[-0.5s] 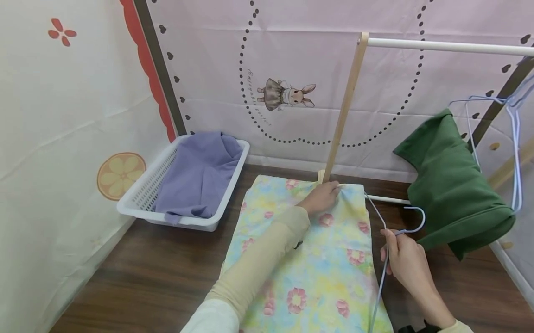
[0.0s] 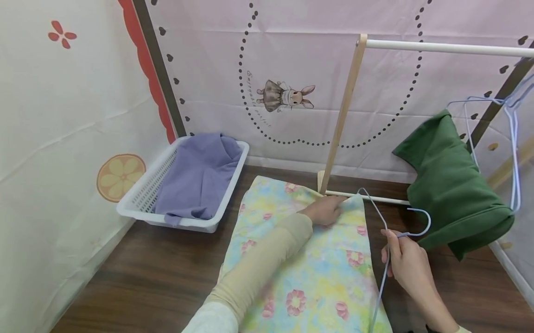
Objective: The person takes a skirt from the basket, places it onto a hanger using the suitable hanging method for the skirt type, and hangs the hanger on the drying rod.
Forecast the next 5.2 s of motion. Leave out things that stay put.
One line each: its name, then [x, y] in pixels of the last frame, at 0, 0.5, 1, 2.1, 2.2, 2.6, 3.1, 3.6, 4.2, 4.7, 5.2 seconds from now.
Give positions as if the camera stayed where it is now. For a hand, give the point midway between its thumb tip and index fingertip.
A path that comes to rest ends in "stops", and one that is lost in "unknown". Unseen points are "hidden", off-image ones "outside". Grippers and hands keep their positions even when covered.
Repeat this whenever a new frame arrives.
light blue wire hanger: [394, 235] [395, 237] [390, 237] [384, 233] [382, 231] [376, 231] [369, 227] [358, 231] [350, 229] [340, 226] [332, 222]
left hand: [335, 203] [337, 199] [337, 199] [279, 234] [268, 238] [260, 248] [265, 254] stops
right hand: [369, 233] [371, 233] [367, 237] [364, 235] [364, 236] [357, 238] [351, 236] [342, 241] [334, 241] [325, 238] [318, 233]

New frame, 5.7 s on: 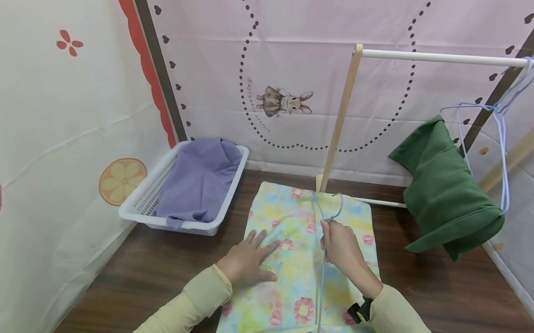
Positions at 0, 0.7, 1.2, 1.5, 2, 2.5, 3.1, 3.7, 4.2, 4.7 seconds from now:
pastel floral cloth: [305, 259] [304, 256] [320, 252] [327, 257] [319, 271] [324, 264] [316, 244] [313, 244] [313, 250] [323, 253]
light blue wire hanger: [325, 222] [340, 192] [347, 168] [344, 166] [344, 178] [327, 164] [310, 149] [312, 159] [312, 166] [314, 169]
left hand: [267, 256] [276, 245] [273, 191] [267, 155] [261, 173] [234, 168] [215, 168] [218, 179] [221, 188] [232, 183]
right hand: [311, 232] [324, 206] [333, 182] [333, 179] [336, 189] [357, 199] [366, 212] [370, 205] [374, 207] [383, 207]

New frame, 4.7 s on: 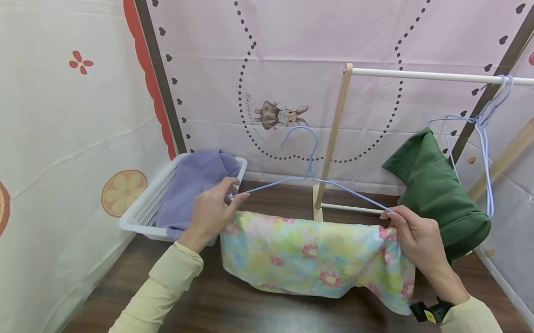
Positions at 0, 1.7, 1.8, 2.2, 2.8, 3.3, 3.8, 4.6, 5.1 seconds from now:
pastel floral cloth: [319, 256] hidden hidden [426, 198] [409, 194] [409, 196] [414, 199] stops
light blue wire hanger: [310, 178] hidden hidden [471, 114] [453, 119] stops
left hand: [232, 191] [224, 188] [224, 188] [220, 192] [221, 193] [224, 195] [227, 201] [239, 229] [239, 225]

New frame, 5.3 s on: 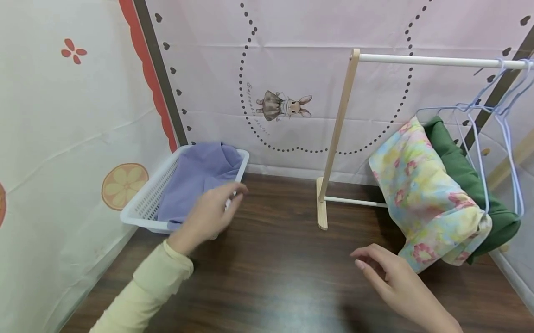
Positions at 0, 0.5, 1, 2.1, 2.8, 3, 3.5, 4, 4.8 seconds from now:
purple cloth: [196, 179] [196, 179] [212, 179] [201, 181] [208, 149] [212, 144] hidden [243, 196] [255, 240]
left hand: [234, 192] [206, 125] [209, 172] [195, 129] [181, 66] [186, 54] [223, 69] [267, 115] [312, 189]
right hand: [343, 257] [346, 262] [356, 269] [357, 275] [352, 277] [349, 275] [342, 269] [331, 241] [315, 213]

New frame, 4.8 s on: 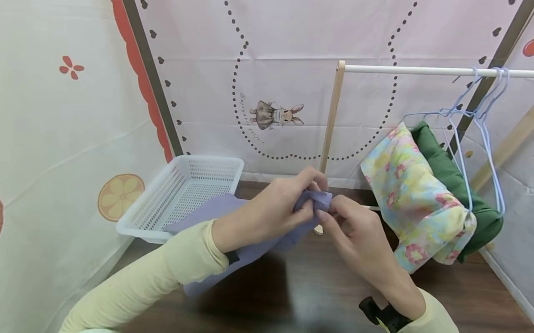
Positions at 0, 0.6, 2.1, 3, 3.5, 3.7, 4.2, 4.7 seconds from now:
purple cloth: [250, 242] [258, 255] [355, 234] [335, 218] [321, 218] [313, 227] [298, 258] [298, 267]
left hand: [305, 193] [302, 205] [231, 182] [190, 134] [127, 124] [74, 116] [229, 157] [248, 188]
right hand: [308, 215] [336, 209] [456, 183] [474, 180] unknown

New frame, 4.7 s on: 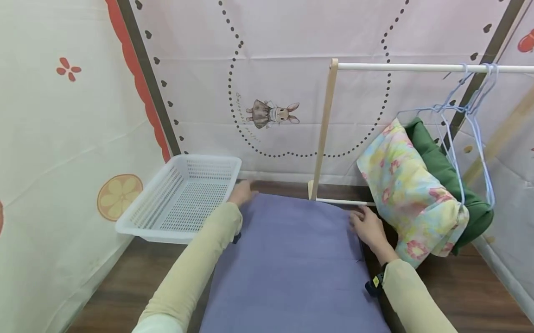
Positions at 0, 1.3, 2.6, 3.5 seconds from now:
left hand: [246, 187] [261, 233] [263, 233] [264, 240]
right hand: [342, 208] [319, 239] [376, 230] [505, 176]

